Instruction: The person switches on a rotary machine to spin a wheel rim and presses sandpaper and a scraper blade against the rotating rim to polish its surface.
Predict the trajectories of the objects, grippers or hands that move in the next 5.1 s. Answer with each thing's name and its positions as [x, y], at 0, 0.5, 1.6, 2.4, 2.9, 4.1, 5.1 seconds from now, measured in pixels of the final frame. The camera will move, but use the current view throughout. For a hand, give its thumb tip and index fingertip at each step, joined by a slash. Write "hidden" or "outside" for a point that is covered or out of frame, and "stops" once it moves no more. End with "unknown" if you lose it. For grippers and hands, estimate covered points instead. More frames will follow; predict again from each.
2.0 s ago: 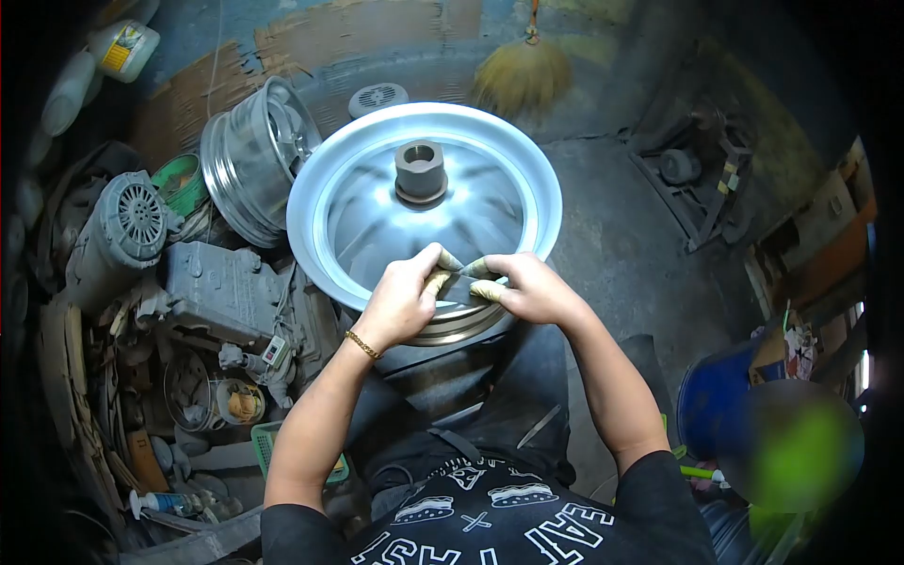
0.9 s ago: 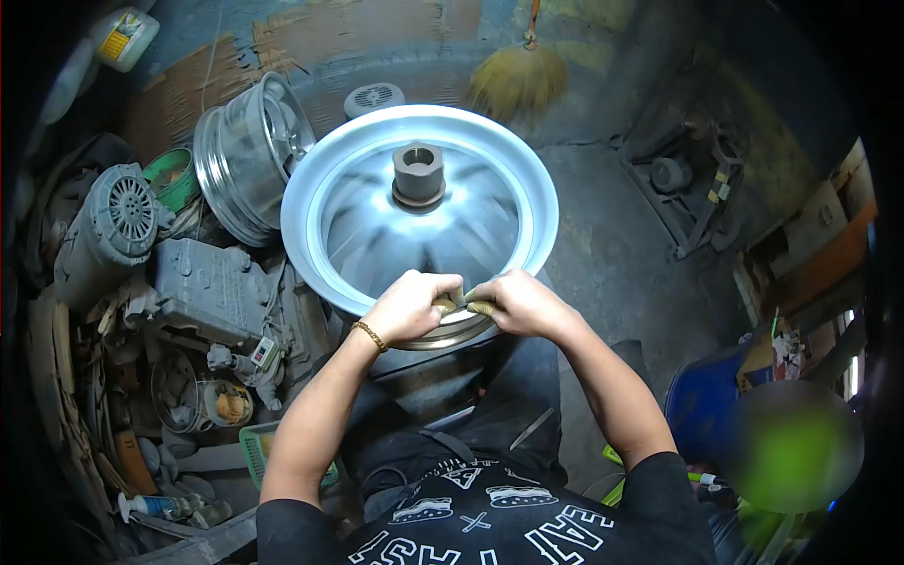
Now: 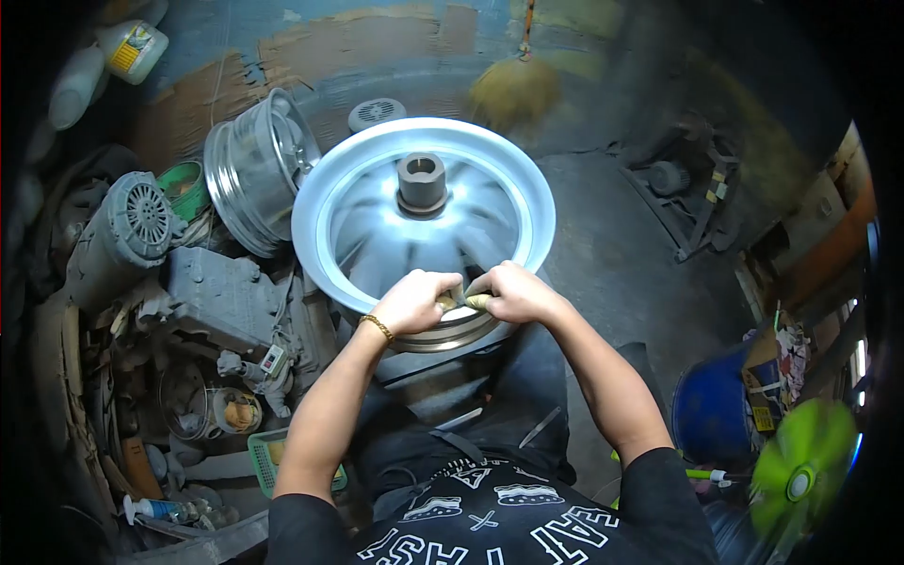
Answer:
folded gray sandpaper: [459, 292] [465, 294] [495, 298] [513, 294] [522, 297] [554, 289] [484, 281]
left hand: [439, 303]/[453, 294] [443, 302]/[460, 293] [477, 302]/[484, 296] [493, 304]/[501, 296] [500, 306]/[512, 297] [538, 295]/[547, 285] [465, 293]/[470, 284]
right hand: [481, 302]/[471, 300] [489, 303]/[479, 302] [513, 308]/[502, 295] [526, 304]/[518, 283] [537, 306]/[526, 281] [558, 301]/[556, 286] [501, 293]/[493, 274]

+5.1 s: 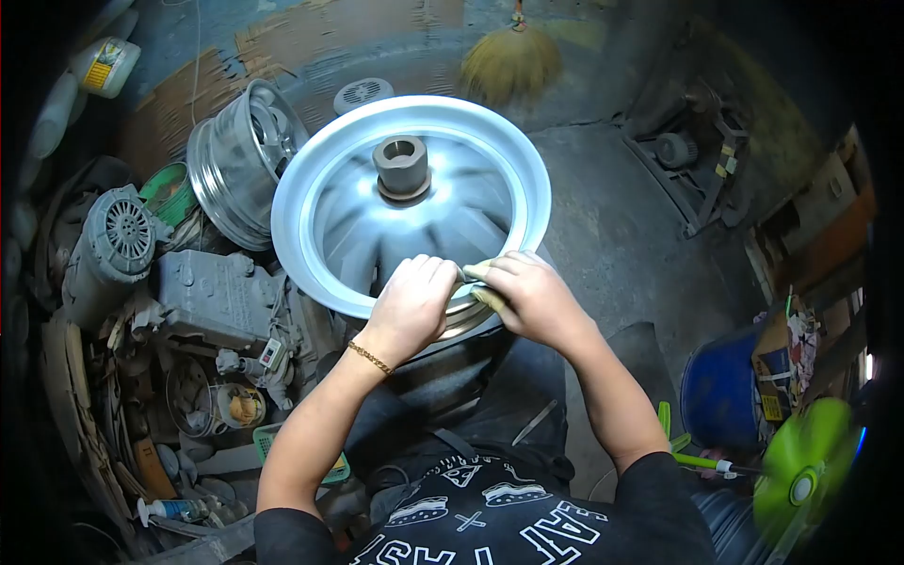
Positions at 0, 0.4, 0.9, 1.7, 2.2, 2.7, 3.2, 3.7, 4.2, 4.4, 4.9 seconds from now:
folded gray sandpaper: [466, 277] [466, 289] [460, 284] [460, 284] [481, 281] [498, 281] [505, 277] [511, 273] [517, 271] stops
left hand: [446, 291]/[450, 281] [447, 305]/[453, 295] [441, 298]/[450, 285] [442, 295]/[450, 284] [468, 292]/[470, 284] [478, 301]/[483, 290] [491, 301]/[494, 294] [504, 299]/[504, 294] [513, 300]/[512, 294] [515, 298]/[513, 291] [522, 297]/[520, 291]
right hand: [485, 290]/[476, 269] [479, 304]/[473, 293] [476, 296]/[472, 288] [475, 293]/[473, 287] [491, 298]/[490, 286] [506, 302]/[500, 285] [513, 298]/[507, 281] [523, 294]/[516, 274] [526, 293]/[523, 272] stops

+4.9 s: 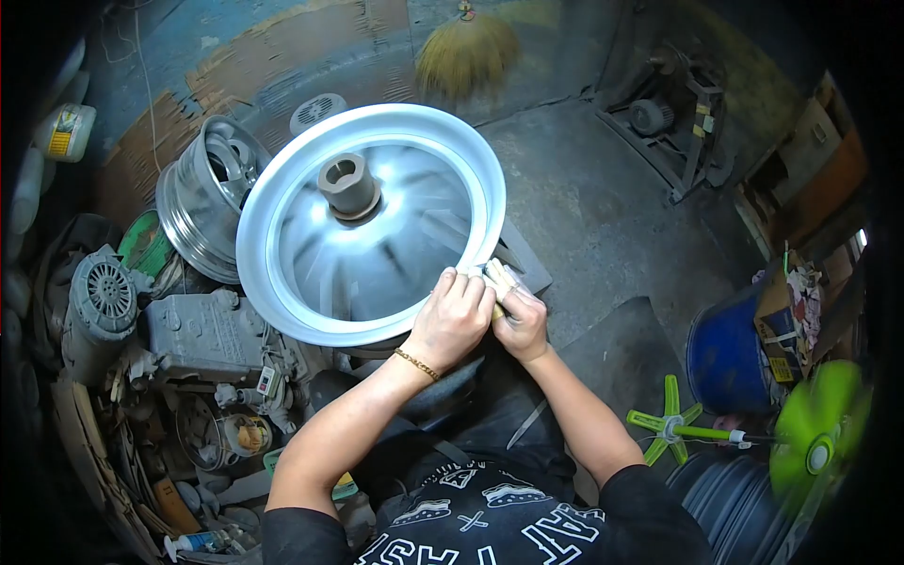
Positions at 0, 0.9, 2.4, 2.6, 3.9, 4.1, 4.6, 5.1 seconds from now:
folded gray sandpaper: [482, 273] [489, 266] [424, 307] [432, 303] [467, 282] [467, 281] [470, 283] [475, 288]
left hand: [483, 303]/[480, 297] [471, 287]/[464, 263] [410, 323]/[411, 317] [418, 319]/[420, 312] [453, 326]/[457, 312] [453, 325]/[458, 310] [452, 324]/[462, 307] [459, 321]/[468, 304]
right hand: [489, 296]/[489, 274] [505, 276]/[503, 264] [447, 326]/[436, 306] [456, 323]/[444, 303] [466, 328]/[462, 295] [466, 329]/[463, 295] [469, 333]/[466, 294] [473, 334]/[469, 296]

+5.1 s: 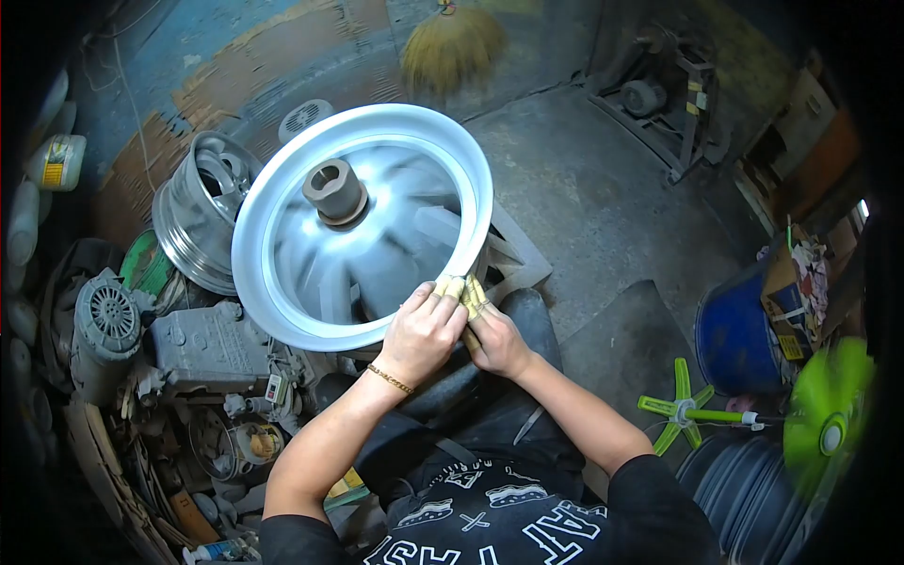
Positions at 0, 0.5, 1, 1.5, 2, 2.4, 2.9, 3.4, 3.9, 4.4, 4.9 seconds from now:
folded gray sandpaper: [466, 284] [472, 296] [504, 303] [511, 249] [488, 210] [488, 211] [491, 211] [492, 214] [493, 220] [484, 207] [490, 210]
left hand: [451, 319]/[459, 300] [459, 315]/[462, 301] [469, 299]/[471, 290] [439, 306]/[434, 282] [400, 411]/[403, 396] [399, 430]/[403, 416] [396, 429]/[400, 417] [399, 427]/[404, 418] [401, 426]/[407, 416] [409, 422]/[414, 412] [410, 426]/[411, 413]
right hand: [469, 330]/[462, 292] [472, 326]/[467, 293] [529, 284]/[498, 279] [500, 273]/[493, 245] [490, 226]/[492, 186] [486, 224]/[493, 183] [483, 227]/[501, 187] [481, 230]/[504, 190] [481, 237]/[503, 197] [492, 229]/[488, 192] [481, 226]/[501, 187]

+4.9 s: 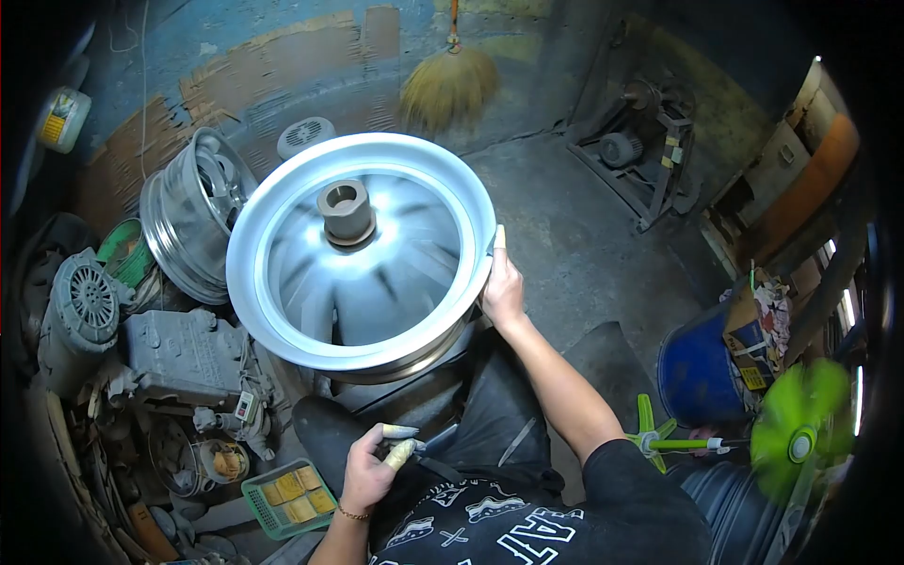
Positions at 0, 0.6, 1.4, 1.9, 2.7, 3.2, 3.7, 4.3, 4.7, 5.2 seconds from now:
folded gray sandpaper: [492, 247] [478, 284] [448, 362] [439, 352] [433, 350] [439, 348] [457, 346] [436, 369] [437, 364] [416, 357]
left hand: [412, 446]/[413, 433] [417, 447]/[415, 436] [433, 372]/[427, 350] [411, 375]/[420, 361] [406, 379]/[416, 363] [414, 376]/[422, 361] [435, 369]/[443, 354] [426, 388]/[421, 365] [415, 403]/[422, 379] [402, 344]/[398, 338]
right hand: [481, 261]/[504, 227] [482, 271]/[501, 238] [463, 369]/[450, 339] [439, 342]/[433, 352] [436, 341]/[425, 345] [442, 338]/[431, 341] [460, 338]/[447, 341] [458, 366]/[444, 361] [446, 368]/[438, 370] [420, 374]/[411, 376]

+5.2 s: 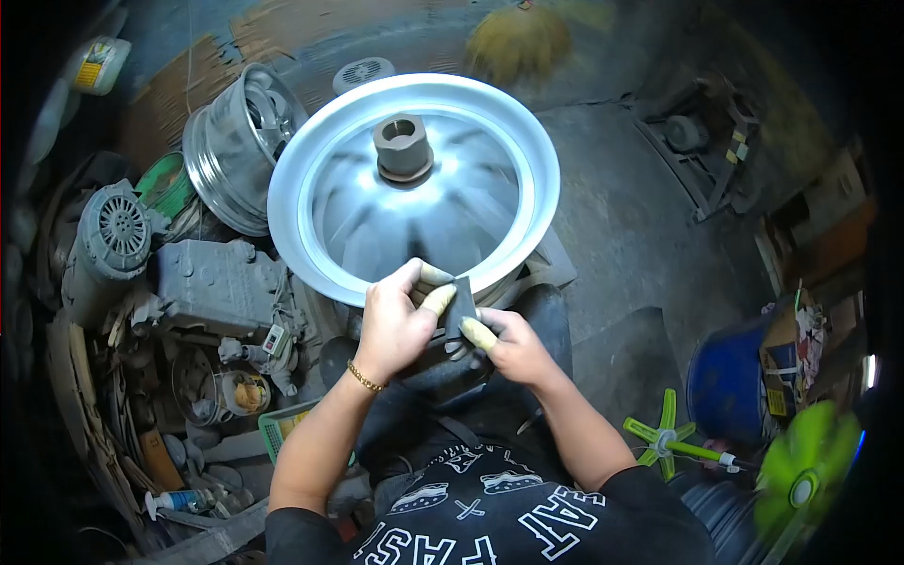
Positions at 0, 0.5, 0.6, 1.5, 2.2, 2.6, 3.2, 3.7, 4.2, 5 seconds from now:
folded gray sandpaper: [459, 307] [460, 290] [461, 289] [470, 290] [501, 319] [465, 303] [459, 288] [470, 284] [478, 286] hidden
left hand: [446, 291]/[443, 283] [449, 275]/[442, 270] [452, 274]/[445, 270] [460, 282]/[451, 275] [477, 368]/[487, 349] [455, 286]/[450, 278] [443, 277]/[451, 273] [453, 279]/[464, 277] [461, 286]/[478, 276] [323, 361]/[322, 348]
right hand: [461, 325]/[451, 326] [461, 302]/[452, 309] [461, 302]/[452, 308] [458, 308]/[449, 306] [496, 331]/[478, 326] [459, 318]/[451, 320] [457, 306]/[450, 310] [459, 306]/[455, 314] [463, 302]/[455, 301] [517, 260]/[525, 265]

